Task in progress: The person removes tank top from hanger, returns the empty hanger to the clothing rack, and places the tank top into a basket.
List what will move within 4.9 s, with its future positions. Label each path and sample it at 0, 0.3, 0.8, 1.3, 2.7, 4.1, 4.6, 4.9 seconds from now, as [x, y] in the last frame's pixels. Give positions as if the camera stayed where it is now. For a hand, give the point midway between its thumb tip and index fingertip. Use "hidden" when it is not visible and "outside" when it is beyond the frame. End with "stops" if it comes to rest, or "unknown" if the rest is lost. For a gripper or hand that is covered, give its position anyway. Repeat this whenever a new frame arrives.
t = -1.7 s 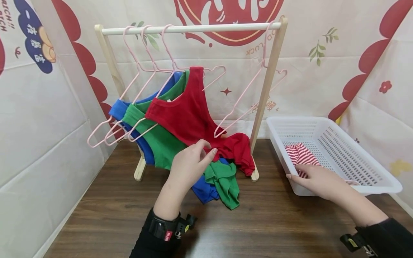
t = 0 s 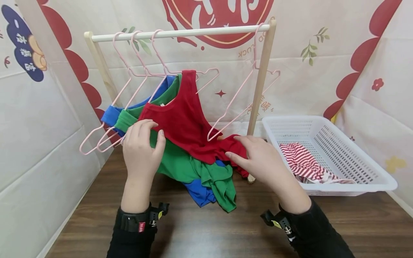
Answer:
red tank top: [190, 126] [190, 126] [190, 126] [192, 128] [195, 121] [197, 136] [199, 140] [200, 144]
pink wire hanger: [168, 97] [168, 97] [169, 97] [172, 96] [176, 87] [190, 111] [192, 120] [193, 126]
left hand: [166, 128] [159, 128] [150, 126] [156, 126] [159, 123] [154, 129] [157, 133] [161, 137]

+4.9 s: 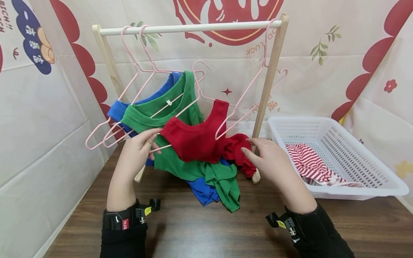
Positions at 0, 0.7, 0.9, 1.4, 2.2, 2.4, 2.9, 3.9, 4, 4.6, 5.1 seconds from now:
red tank top: [205, 142] [205, 145] [204, 145] [204, 148] [211, 155] [210, 157] [216, 162] [221, 167] [221, 167] [222, 163] [220, 160]
pink wire hanger: [199, 123] [195, 128] [194, 129] [195, 135] [210, 150] [213, 153] [218, 157] [229, 167] [229, 169] [233, 160] [234, 157]
left hand: [166, 133] [162, 137] [159, 138] [157, 144] [167, 151] [169, 152] [178, 155] [199, 171] [200, 172] [199, 163] [196, 157]
right hand: [251, 144] [253, 143] [253, 143] [255, 137] [245, 143] [245, 146] [250, 150] [259, 165] [260, 167] [260, 159] [255, 154]

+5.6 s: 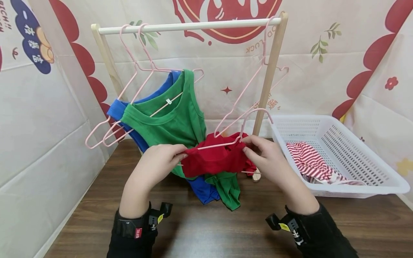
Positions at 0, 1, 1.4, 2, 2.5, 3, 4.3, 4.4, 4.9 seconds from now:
pink wire hanger: [236, 155] [239, 157] [237, 160] [245, 157] [250, 152] [254, 149] stops
left hand: [195, 156] [205, 161] [204, 161] [200, 154] [194, 149] [187, 146] [181, 147] [183, 147] [187, 146]
right hand: [248, 147] [241, 155] [236, 160] [244, 154] [253, 148] [259, 146] [263, 140] [263, 140] [261, 144]

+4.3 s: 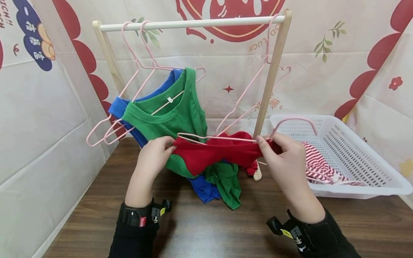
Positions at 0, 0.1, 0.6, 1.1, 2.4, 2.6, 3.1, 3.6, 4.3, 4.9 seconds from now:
red tank top: [219, 152] [220, 152] [223, 154] [227, 158] stops
pink wire hanger: [259, 145] [260, 145] [257, 147] [252, 149] [244, 141] [239, 138] [227, 133] [220, 130] [211, 125] [207, 123]
left hand: [183, 146] [184, 146] [189, 145] [195, 149] [176, 138] [172, 137] [159, 134] [152, 133] [145, 132] [140, 132]

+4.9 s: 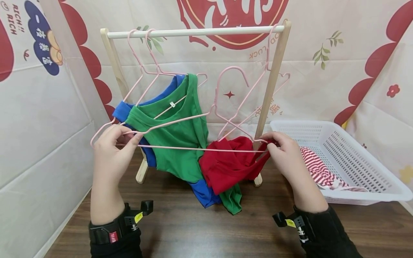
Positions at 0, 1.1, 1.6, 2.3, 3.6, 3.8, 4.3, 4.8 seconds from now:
red tank top: [230, 163] [232, 176] stops
pink wire hanger: [208, 128] [206, 123] [207, 117] [190, 101] [189, 85] [192, 86] [205, 82] [221, 88]
left hand: [143, 135] [141, 133] [139, 131] [128, 130] [147, 125] [153, 125] [168, 119] [184, 120]
right hand: [271, 140] [274, 134] [288, 124] [289, 124] [274, 133] [273, 134] [267, 135] [266, 137]

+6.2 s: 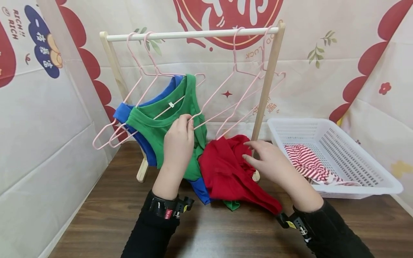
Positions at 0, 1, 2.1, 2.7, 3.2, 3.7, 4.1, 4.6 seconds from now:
red tank top: [230, 173] [230, 173] [230, 170] [232, 168] [231, 168] [230, 168] [232, 165] [236, 161]
left hand: [198, 119] [201, 135] [212, 156] [210, 155] [209, 155] [206, 154] stops
right hand: [251, 150] [246, 160] [230, 181] [236, 169] [234, 174] [237, 172] [244, 164] [251, 153]

